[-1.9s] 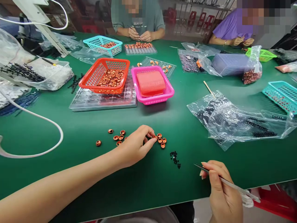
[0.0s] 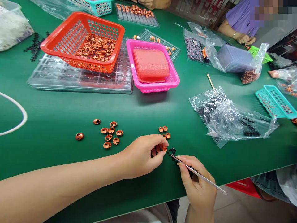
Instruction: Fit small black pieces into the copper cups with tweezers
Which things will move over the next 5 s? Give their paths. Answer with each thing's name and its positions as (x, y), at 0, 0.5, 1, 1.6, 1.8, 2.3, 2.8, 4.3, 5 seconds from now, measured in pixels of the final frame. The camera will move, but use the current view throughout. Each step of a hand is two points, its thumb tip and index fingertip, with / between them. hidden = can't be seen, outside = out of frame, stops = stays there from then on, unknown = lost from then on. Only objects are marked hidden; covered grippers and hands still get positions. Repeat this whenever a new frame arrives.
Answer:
metal tweezers: (197, 174) (196, 174) (206, 189) (197, 186) (197, 186) (193, 192) (194, 192) (193, 192) (196, 192)
copper cup: (164, 149) (164, 149) (167, 155) (166, 156) (166, 156) (166, 156) (166, 156) (165, 157) (168, 159)
small black piece: hidden (169, 153) (172, 158) (168, 156) (167, 157) (167, 156) (167, 156) (165, 158) (169, 160)
left hand: (130, 151)/(134, 152) (129, 152)/(133, 152) (131, 157)/(136, 156) (133, 157)/(136, 157) (133, 157)/(136, 157) (133, 157)/(136, 156) (133, 158)/(136, 157) (133, 156)/(134, 160) (133, 157)/(136, 158)
right hand: (148, 166)/(148, 162) (147, 166)/(146, 161) (153, 175)/(155, 172) (146, 173)/(147, 169) (146, 173)/(147, 169) (144, 173)/(144, 171) stops

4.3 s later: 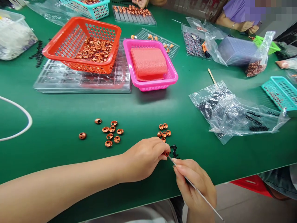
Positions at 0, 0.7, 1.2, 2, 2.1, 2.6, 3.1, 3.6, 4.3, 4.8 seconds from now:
metal tweezers: (195, 188) (199, 188) (209, 189) (202, 189) (202, 189) (199, 190) (192, 191) (195, 194) (196, 191) (193, 189)
copper cup: (166, 153) (170, 155) (170, 156) (168, 155) (168, 156) (168, 155) (167, 156) (171, 158) (170, 157) (167, 156)
small black piece: (167, 154) (171, 156) (170, 156) (169, 156) (169, 156) (169, 156) (168, 157) (172, 159) stops
right hand: (145, 172)/(144, 168) (146, 171)/(145, 168) (153, 172)/(155, 170) (148, 171)/(148, 168) (147, 171)/(148, 169) (146, 171)/(147, 169) (143, 171)/(142, 169) (148, 172)/(146, 171) (149, 171)/(148, 170) (147, 174)/(144, 170)

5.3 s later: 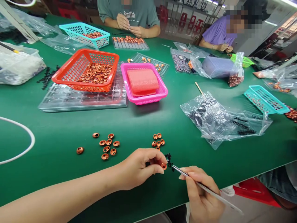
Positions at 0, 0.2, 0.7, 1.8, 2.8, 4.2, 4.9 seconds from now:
metal tweezers: (207, 189) (207, 186) (182, 206) (164, 201) (183, 180) (202, 168) (193, 166)
copper cup: (163, 166) (162, 166) (163, 168) (162, 177) hidden (106, 151) (106, 151)
copper cup: (158, 149) (158, 149) (158, 149) (158, 149) (158, 149) (160, 155) (158, 153)
left hand: (129, 169)/(132, 169) (129, 169)/(132, 168) (131, 171)/(133, 170) (126, 181)/(132, 183) (118, 159)/(120, 155) (130, 162)/(132, 157) (127, 158)/(133, 154)
right hand: (155, 178)/(157, 177) (159, 177)/(161, 176) (146, 187)/(140, 178) (136, 185)/(130, 186) (148, 175)/(146, 172) (156, 167)/(156, 162) (150, 167)/(150, 162)

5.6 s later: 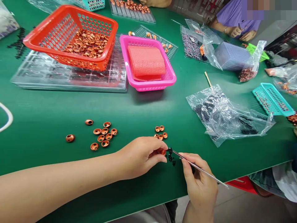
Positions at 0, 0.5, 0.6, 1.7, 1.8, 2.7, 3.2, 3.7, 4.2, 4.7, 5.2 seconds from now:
metal tweezers: (200, 168) (201, 170) (201, 170) (206, 188) (201, 186) (193, 187) (184, 190) (184, 190) (181, 196) (179, 201) (176, 200)
copper cup: (163, 152) (164, 153) (164, 153) (165, 154) (165, 155) (163, 155) (163, 155) (163, 155) (167, 162) (167, 169) (167, 170)
small black piece: (170, 150) (171, 151) (172, 151) (172, 157) (169, 157) (165, 156) (164, 156) (164, 156) (169, 163) hidden hidden
left hand: (132, 157)/(134, 153) (131, 157)/(134, 154) (131, 156)/(134, 154) (131, 157)/(134, 156) (131, 157)/(133, 156) (132, 158)/(133, 156) (132, 158)/(132, 156) (132, 159)/(133, 156) (134, 166)/(136, 162) (136, 172)/(138, 171) (133, 170)/(138, 174)
right hand: (151, 163)/(152, 159) (151, 162)/(151, 159) (151, 162)/(151, 159) (151, 172)/(154, 171) (148, 173)/(149, 171) (142, 173)/(143, 169) (141, 174)/(140, 172) (140, 174)/(140, 173) unknown

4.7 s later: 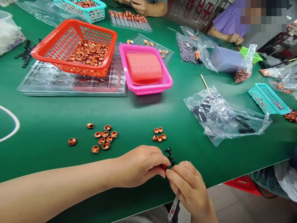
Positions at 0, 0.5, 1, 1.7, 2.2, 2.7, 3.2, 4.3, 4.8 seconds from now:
metal tweezers: (177, 199) (174, 198) (171, 198) (185, 205) (173, 198) (171, 196) (220, 178) (200, 188) (200, 188)
small black piece: hidden hidden hidden (169, 171) (169, 169) (169, 166) (169, 164) (166, 165) (166, 164)
left hand: (135, 171)/(137, 171) (132, 170)/(137, 173) (130, 171)/(136, 176) (131, 172)/(136, 173) (131, 172)/(136, 174) (129, 171)/(135, 173) (134, 168)/(135, 163) (134, 169)/(136, 167) (134, 168)/(137, 167)
right hand: (137, 177)/(132, 172) (137, 181)/(131, 173) (136, 182)/(129, 175) (141, 178)/(138, 176) (138, 180)/(131, 174) (137, 176)/(132, 177) (177, 172)/(167, 166) (149, 178)/(151, 175) (148, 179)/(149, 176)

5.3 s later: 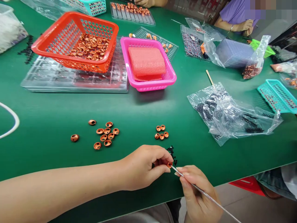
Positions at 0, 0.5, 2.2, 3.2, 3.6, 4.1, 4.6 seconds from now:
metal tweezers: (207, 195) (204, 199) (217, 192) (212, 169) (206, 164) stops
copper cup: (169, 164) (168, 167) (123, 146) stops
copper cup: (161, 137) (161, 137) (164, 141) (170, 165) (163, 147) stops
left hand: (136, 168)/(139, 167) (134, 167)/(137, 169) (129, 147)/(130, 144) (135, 168)/(135, 165) (129, 148)/(132, 147) stops
right hand: (151, 179)/(152, 177) (149, 181)/(148, 179) (157, 175)/(157, 174) (155, 159)/(153, 152) (153, 157)/(150, 152) stops

